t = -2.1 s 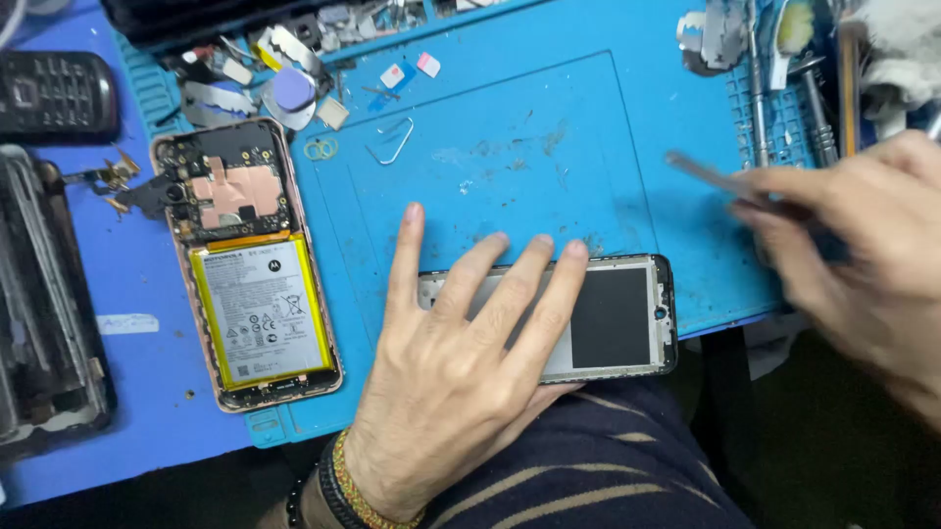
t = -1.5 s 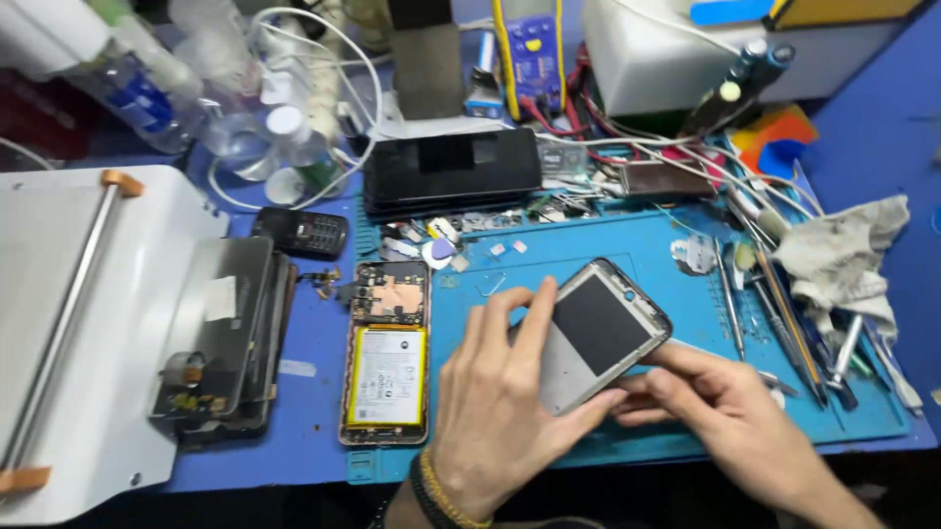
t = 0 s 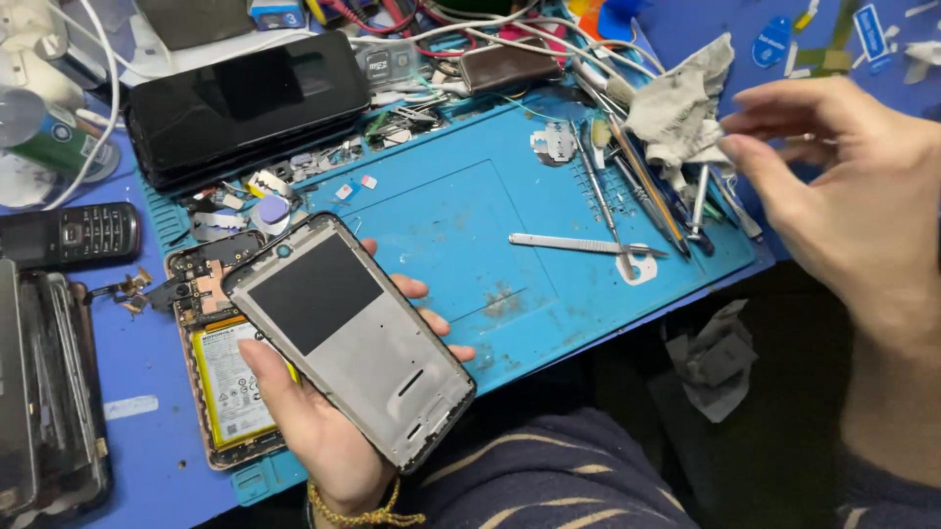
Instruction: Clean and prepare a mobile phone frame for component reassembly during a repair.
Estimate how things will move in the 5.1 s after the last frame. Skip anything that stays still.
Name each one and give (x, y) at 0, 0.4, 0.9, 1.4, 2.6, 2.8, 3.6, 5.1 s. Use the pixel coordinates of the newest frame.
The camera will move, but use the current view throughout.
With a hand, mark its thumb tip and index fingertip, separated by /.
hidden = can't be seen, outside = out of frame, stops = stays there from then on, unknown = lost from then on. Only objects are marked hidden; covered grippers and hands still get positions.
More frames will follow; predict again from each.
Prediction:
phone frame with grey metal plate: (350, 341) (367, 350) (360, 376) (348, 375) (261, 352) (261, 351) (341, 324) (370, 391)
short white toothbrush: (600, 140) (600, 140) (600, 140) hidden (490, 282) (485, 244) (461, 371) (498, 161)
crumpled grey-white cloth: (682, 110) (685, 100) (681, 118) (682, 111) hidden hidden (617, 183) (617, 183)
left hand: (231, 345)/(360, 246) (250, 345)/(365, 250) (237, 362)/(374, 277) (212, 377)/(350, 265) (145, 425)/(256, 278) (146, 441)/(266, 281) (195, 298)/(359, 230) (283, 303)/(432, 304)
right hand: (736, 134)/(751, 103) (601, 162)/(598, 150) (596, 196)/(582, 131) (604, 161)/(594, 141) (481, 281)/(478, 277) (476, 241)/(475, 240) (464, 367)/(454, 359) (506, 154)/(497, 146)

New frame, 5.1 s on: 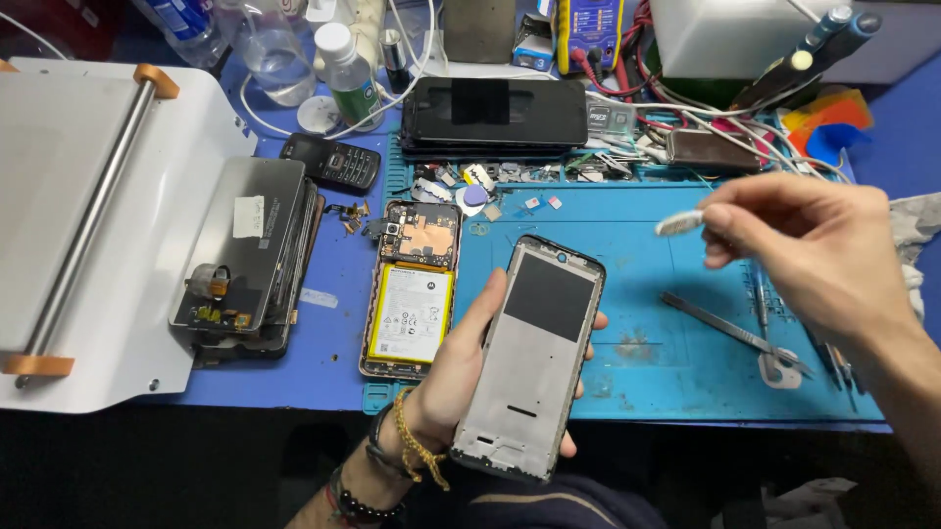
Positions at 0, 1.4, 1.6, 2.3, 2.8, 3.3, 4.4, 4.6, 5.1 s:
phone frame with grey metal plate: (529, 357) (536, 341) (538, 340) (564, 350) (558, 355) (561, 359) (562, 344) (557, 335) (555, 339)
short white toothbrush: (688, 222) (617, 307) (622, 276) (566, 261) (557, 271) (570, 248) (527, 398) (532, 437) (570, 407)
left hand: (496, 263)/(604, 310) (487, 253)/(600, 291) (495, 262)/(603, 296) (524, 284)/(603, 331) (520, 277)/(602, 336) (526, 280)/(606, 338) (520, 279)/(595, 307) (507, 276)/(590, 354) (500, 280)/(578, 303)
right hand: (718, 212)/(708, 205) (652, 300)/(641, 291) (645, 273)/(639, 264) (592, 242)/(581, 244) (583, 257)/(570, 248) (595, 229)/(585, 224) (556, 347)/(544, 335) (574, 344)/(561, 338) (603, 341)/(590, 328)

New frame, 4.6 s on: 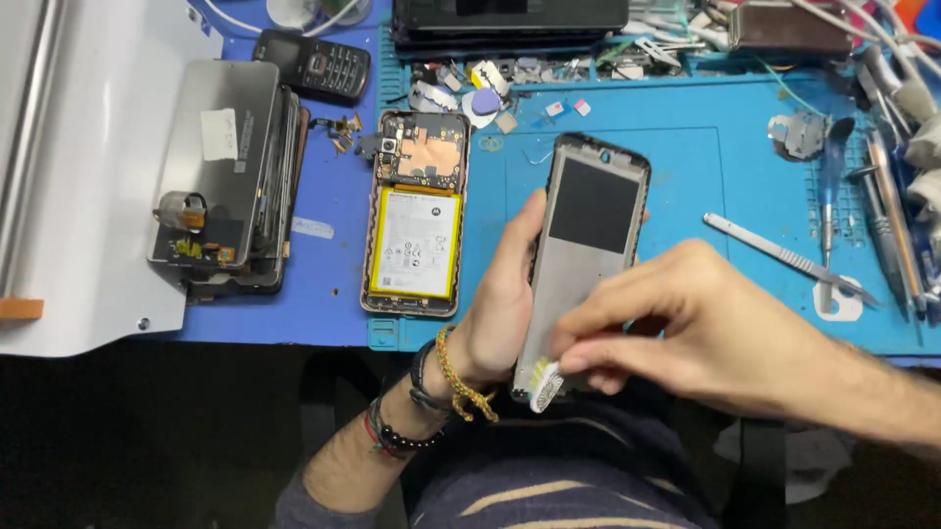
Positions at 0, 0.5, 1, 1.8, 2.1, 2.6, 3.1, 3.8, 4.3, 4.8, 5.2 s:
phone frame with grey metal plate: (582, 267) (578, 271) (564, 248) (499, 203) (487, 238) (483, 224) (490, 234) (485, 234) (557, 329) (577, 429) (585, 426)
short white toothbrush: (548, 382) (592, 347) (631, 240) (572, 302) (627, 260) (674, 203) (675, 216) (651, 251) (701, 264) (674, 297) (689, 311)
left hand: (524, 197)/(620, 290) (515, 202)/(607, 229) (503, 196)/(618, 232) (415, 199)/(545, 166) (390, 220)/(507, 174) (390, 224)/(507, 171) (401, 232)/(513, 174) (393, 237)/(498, 161) (468, 260)/(597, 216) (514, 350)/(633, 381) (529, 347)/(637, 395)
right hand: (602, 278)/(588, 272) (636, 274)/(621, 259) (632, 263)/(617, 246) (595, 324)/(580, 315) (662, 256)/(649, 248) (678, 246)/(663, 239) (680, 256)/(667, 244) (668, 272)/(661, 257) (744, 267)/(739, 246) (706, 307)/(701, 287) (713, 340)/(708, 308)

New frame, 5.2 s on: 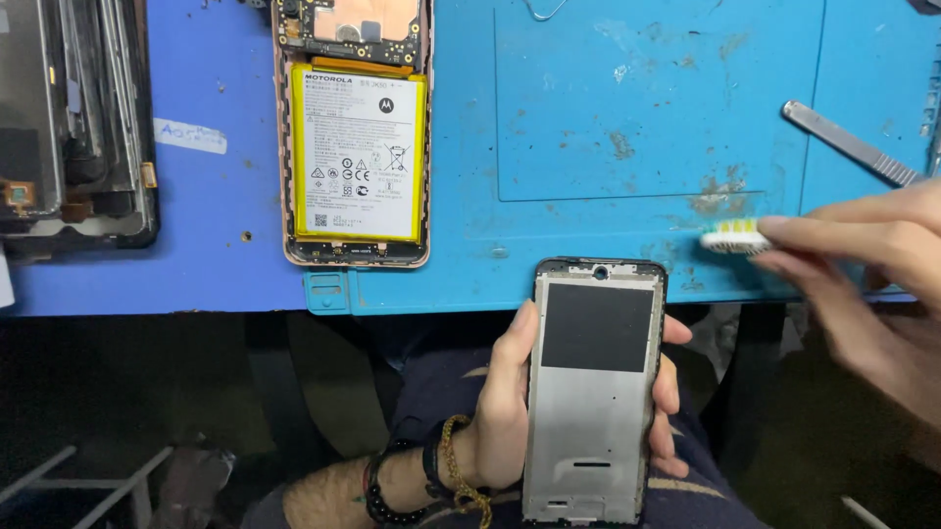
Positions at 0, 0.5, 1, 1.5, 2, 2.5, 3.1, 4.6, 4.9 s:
phone frame with grey metal plate: (593, 394) (600, 394) (594, 396) (603, 401) (610, 404) (599, 398) (600, 412) (603, 396) (597, 394)
short white toothbrush: (741, 237) (594, 262) (571, 263) (815, 248) (594, 269) (664, 274) (912, 152) outside outside
left hand: (520, 289)/(660, 351) (533, 291)/(662, 352) (528, 302)/(642, 408) (533, 303)/(661, 363) (535, 306)/(660, 369) (526, 301)/(661, 358) (535, 306)/(670, 367) (552, 291)/(692, 335) (544, 294)/(685, 335)
right hand: (766, 277)/(774, 236) (624, 277)/(626, 250) (626, 284)/(628, 257) (780, 294)/(772, 267) (660, 286)/(664, 261) (706, 296)/(696, 260) (817, 176)/(809, 149) outside outside

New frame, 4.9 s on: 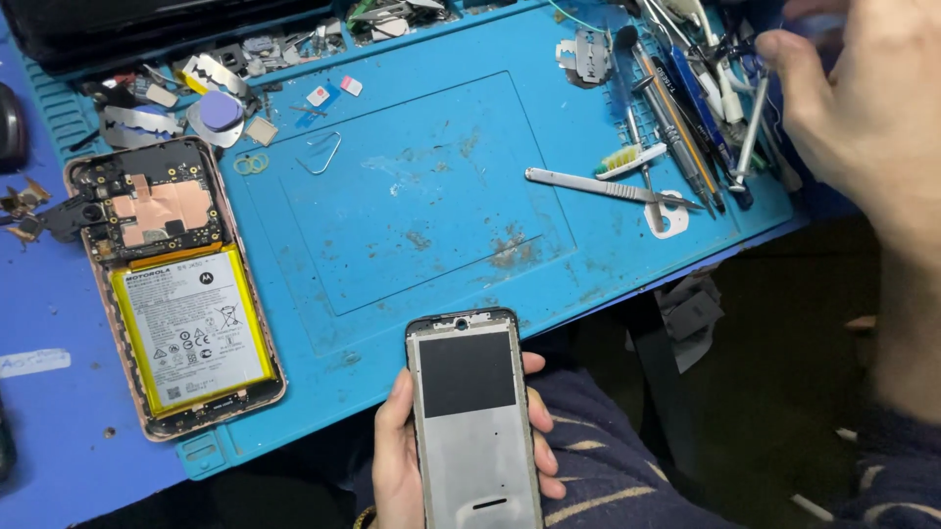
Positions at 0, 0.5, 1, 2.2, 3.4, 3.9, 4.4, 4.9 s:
phone frame with grey metal plate: (473, 438) (472, 435) (486, 438) (506, 423) (499, 440) (495, 435) (497, 437) (490, 436)
thin metal pry tool with flat blade: (634, 129) (634, 129) hidden (712, 208) (541, 271) (534, 284) (531, 292) (524, 290)
left hand: (402, 368)/(532, 357) (399, 367)/(529, 355) (414, 371)/(537, 374) (443, 358)/(543, 356) (436, 362)/(549, 424) (437, 362)/(544, 420) (441, 363)/(547, 424) (437, 364)/(542, 450)
right hand: (795, 49)/(810, 35) (722, 134)/(744, 119) (650, 178)/(684, 165) (639, 236)/(669, 197) (513, 282)/(529, 264) (508, 283)/(519, 272) (505, 287)/(516, 279) (499, 289)/(505, 278)

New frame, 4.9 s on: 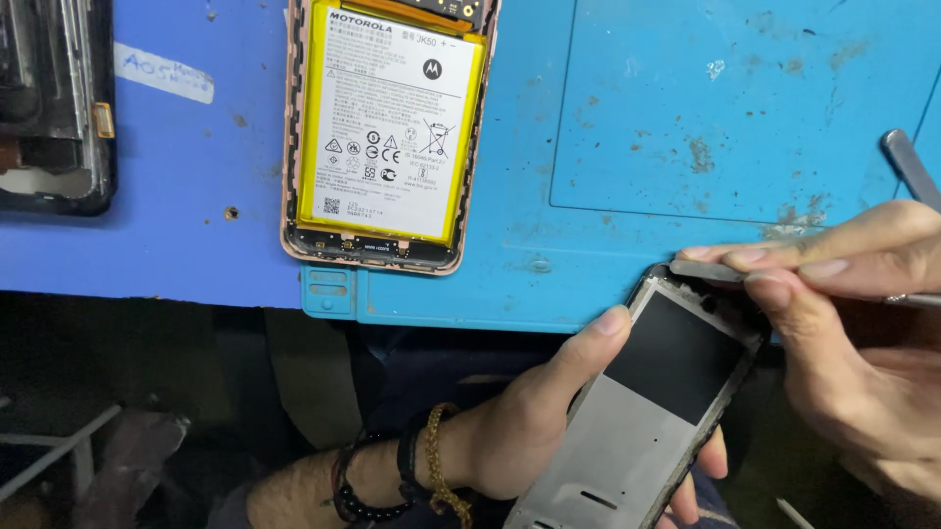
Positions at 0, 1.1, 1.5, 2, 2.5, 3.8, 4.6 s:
thin metal pry tool with flat blade: (842, 292) (834, 295) (848, 304) (830, 299) (839, 303) (861, 305) (835, 312)
left hand: (614, 307)/(686, 457) (609, 300)/(689, 449) (613, 315)/(680, 471) (607, 302)/(691, 449) (600, 314)/(678, 463) (606, 306)/(687, 444) (595, 318)/(681, 463)
right hand: (773, 266)/(804, 260) (761, 257)/(814, 256) (761, 260)/(799, 275) (751, 260)/(806, 261) (759, 270)/(813, 274) (784, 269)/(824, 275) (756, 263)/(799, 284)

